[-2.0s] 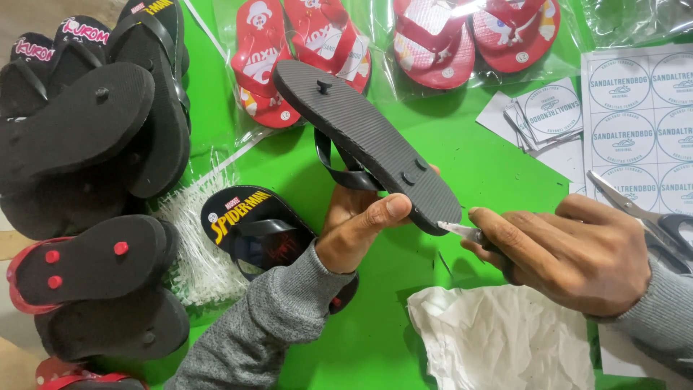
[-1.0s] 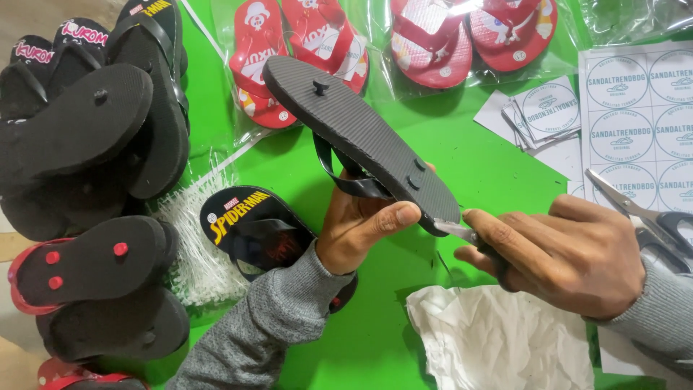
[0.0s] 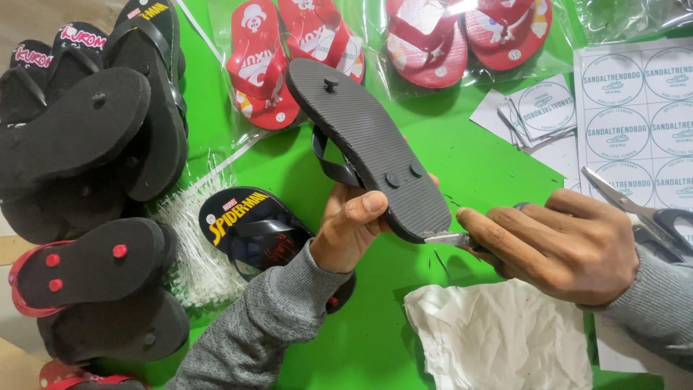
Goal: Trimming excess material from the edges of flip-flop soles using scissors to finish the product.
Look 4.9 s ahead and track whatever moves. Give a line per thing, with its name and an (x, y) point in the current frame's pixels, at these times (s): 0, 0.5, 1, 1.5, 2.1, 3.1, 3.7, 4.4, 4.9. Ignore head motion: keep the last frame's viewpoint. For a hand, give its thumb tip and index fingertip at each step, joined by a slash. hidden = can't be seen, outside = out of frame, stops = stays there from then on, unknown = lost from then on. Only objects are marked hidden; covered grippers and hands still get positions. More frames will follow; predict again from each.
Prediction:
black Spider-Man flip-flop: (368, 146) (374, 145) (374, 147) (379, 153) (368, 146) (374, 150) (385, 160) stops
small scissors with black and pink handles: (468, 241) (465, 242) (465, 241) (462, 241) (473, 226) (453, 244) (446, 250) stops
left hand: (383, 198)/(403, 151) (392, 202)/(408, 154) (393, 204)/(412, 158) (363, 199)/(398, 163) (346, 194)/(408, 178) (367, 198)/(417, 191) (368, 193)/(417, 198) (373, 190)/(414, 192) (376, 190)/(423, 203)
right hand: (471, 234)/(463, 211) (468, 237)/(474, 218) (466, 237)/(471, 214) (463, 236)/(463, 211) (449, 234)/(470, 200) (455, 230)/(446, 213) (452, 230)/(448, 217) (459, 226)/(441, 212) (452, 236)/(447, 219)

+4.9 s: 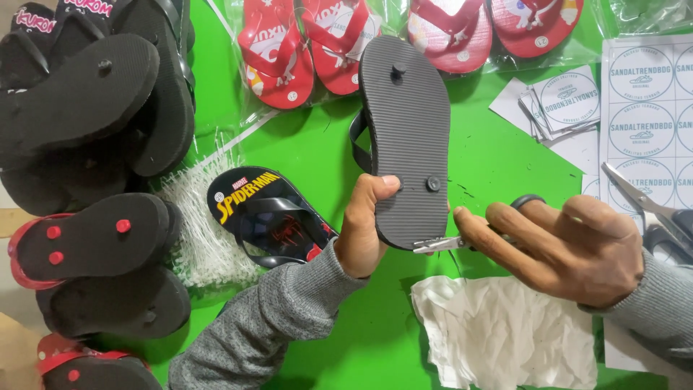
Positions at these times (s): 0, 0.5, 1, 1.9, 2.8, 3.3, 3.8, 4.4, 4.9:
black Spider-Man flip-flop: (408, 143) (411, 136) (329, 66) (342, 86) stops
black Spider-Man flip-flop: (279, 224) (279, 224) (279, 224) (280, 239) (434, 135) (420, 130) (400, 166) (405, 160) (454, 153)
small scissors with black and pink handles: (461, 241) (480, 236) (484, 211) (492, 204) (568, 154) (565, 139) (540, 157) (538, 168) (533, 173)
left hand: (391, 177)/(439, 192) (403, 188)/(438, 216) (389, 144)/(264, 85) (284, 214)/(255, 174) (412, 146)/(374, 92) (444, 211)/(439, 153) (441, 240)/(463, 156) (436, 226)/(458, 183) (445, 221)/(439, 216)
right hand: (468, 227)/(465, 209) (488, 225)/(472, 203) (460, 214)/(473, 190) (461, 219)/(479, 187) (517, 189)/(523, 152) (530, 170)/(519, 144) (505, 198)/(501, 170) (496, 207)/(509, 171) (487, 218)/(500, 173)

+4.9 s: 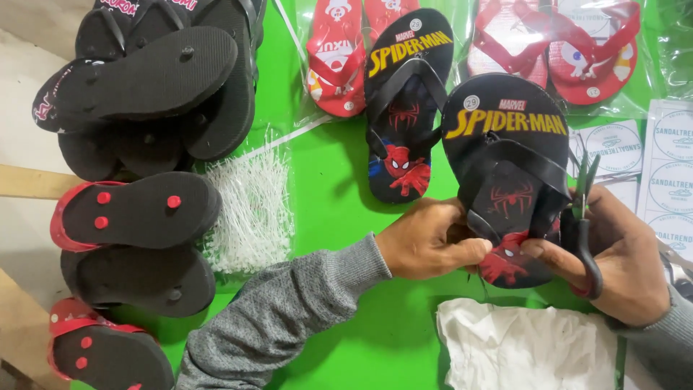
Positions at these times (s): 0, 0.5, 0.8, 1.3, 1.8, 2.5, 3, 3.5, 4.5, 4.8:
black Spider-Man flip-flop: (507, 184) (604, 124) (592, 133) (545, 137) (514, 142) (519, 136) (524, 134) (529, 143) (555, 178) (548, 179)
small scissors with black and pink handles: (579, 214) (656, 195) (654, 190) (608, 204) (587, 206) (585, 202) (586, 198) (587, 223) outside outside
left hand: (488, 247)/(480, 241) (502, 251)/(504, 222) (501, 249)/(502, 217) (493, 222)/(489, 191) (495, 223)/(471, 205) (474, 201)/(484, 172) (489, 234)/(484, 165) (515, 253)/(504, 175) (448, 238)/(484, 184) (439, 188)/(486, 220)
right hand: (528, 251)/(544, 209) (601, 184)/(637, 151) (590, 197)/(633, 178) (549, 237)/(576, 191) (541, 251)/(549, 194) (549, 241)/(546, 189) (551, 239)/(550, 190) (534, 262)/(550, 211) (628, 183)/outside (630, 181)/(673, 147)

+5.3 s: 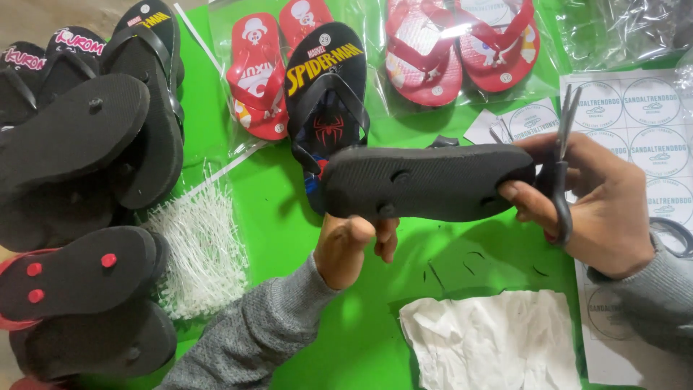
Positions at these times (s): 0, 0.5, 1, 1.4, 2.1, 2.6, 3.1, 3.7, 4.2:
black Spider-Man flip-flop: (428, 184) (396, 195) (369, 184) (376, 190) (378, 187) (377, 187) (384, 192) stops
small scissors with black and pink handles: (559, 168) (509, 208) (496, 215) (487, 218) (484, 220) (485, 221) (484, 224) stops
left hand: (362, 226)/(388, 226) (431, 230)/(434, 204) (403, 215)/(392, 169) (409, 228)/(404, 199) (410, 221)/(414, 199) (408, 220)/(410, 187) (414, 230)/(417, 204) (423, 238)/(422, 204) (420, 234)/(417, 199)
right hand: (505, 195)/(517, 152) (472, 243)/(473, 209) (482, 219)/(480, 193) (473, 229)/(478, 197) (465, 236)/(480, 205) (463, 240)/(482, 209) (466, 238)/(485, 214) (460, 248)/(480, 216) (461, 246)/(483, 220)

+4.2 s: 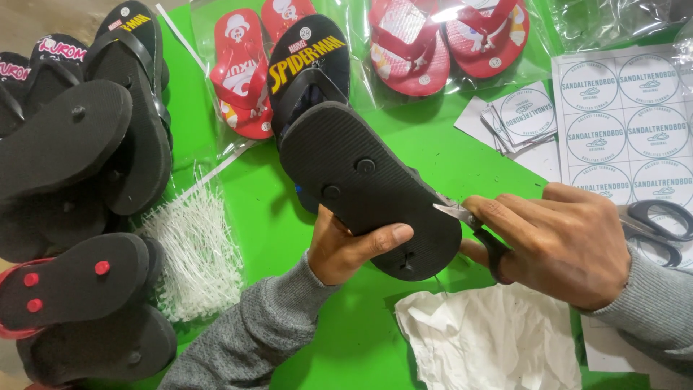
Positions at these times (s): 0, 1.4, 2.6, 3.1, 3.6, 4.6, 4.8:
black Spider-Man flip-flop: (371, 192) (382, 198) (400, 205) (399, 204) (399, 203) (398, 219) (401, 222)
left hand: (409, 228)/(404, 193) (418, 239)/(416, 204) (431, 247)/(431, 213) (428, 245)/(433, 213) (424, 237)/(428, 211) (408, 215)/(409, 185) (415, 222)/(413, 195)
right hand: (453, 239)/(474, 211) (459, 234)/(475, 208) (480, 218)/(477, 204) (463, 220)/(473, 201) (463, 220)/(475, 199) (492, 221)/(475, 202) (503, 224)/(478, 204)

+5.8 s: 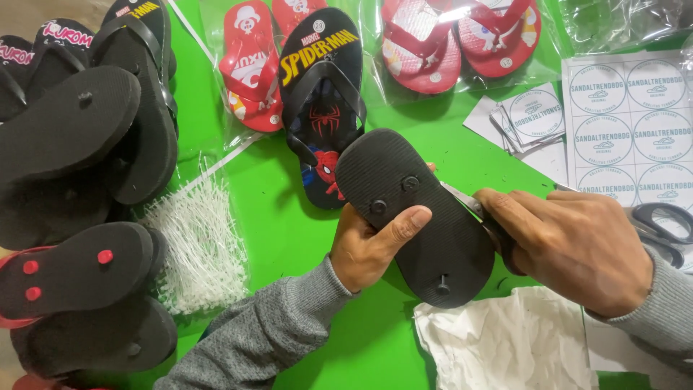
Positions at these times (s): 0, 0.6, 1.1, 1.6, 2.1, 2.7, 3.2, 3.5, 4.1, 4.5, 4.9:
small scissors with black and pink handles: (480, 210) (475, 199) (471, 191) (467, 188) (465, 185) (462, 185) (461, 178) (461, 178) (461, 178) (454, 169) (453, 167)
left hand: (428, 210)/(432, 184) (419, 209)/(421, 206) (420, 209)/(420, 208) (422, 207)/(423, 204) (422, 208)/(423, 198) (424, 210)/(424, 202) (427, 212)/(424, 202) (426, 210)/(425, 201) (427, 213)/(425, 207) (430, 217)/(431, 205) (427, 215)/(430, 202)
right hand: (515, 218)/(489, 201) (517, 218)/(480, 197) (521, 216)/(479, 189) (513, 198)/(475, 180) (513, 204)/(484, 188) (514, 207)/(487, 192) (505, 193)/(481, 180) (483, 193)/(468, 172) (511, 205)/(491, 186) (459, 198)/(467, 165) (454, 197)/(470, 166)

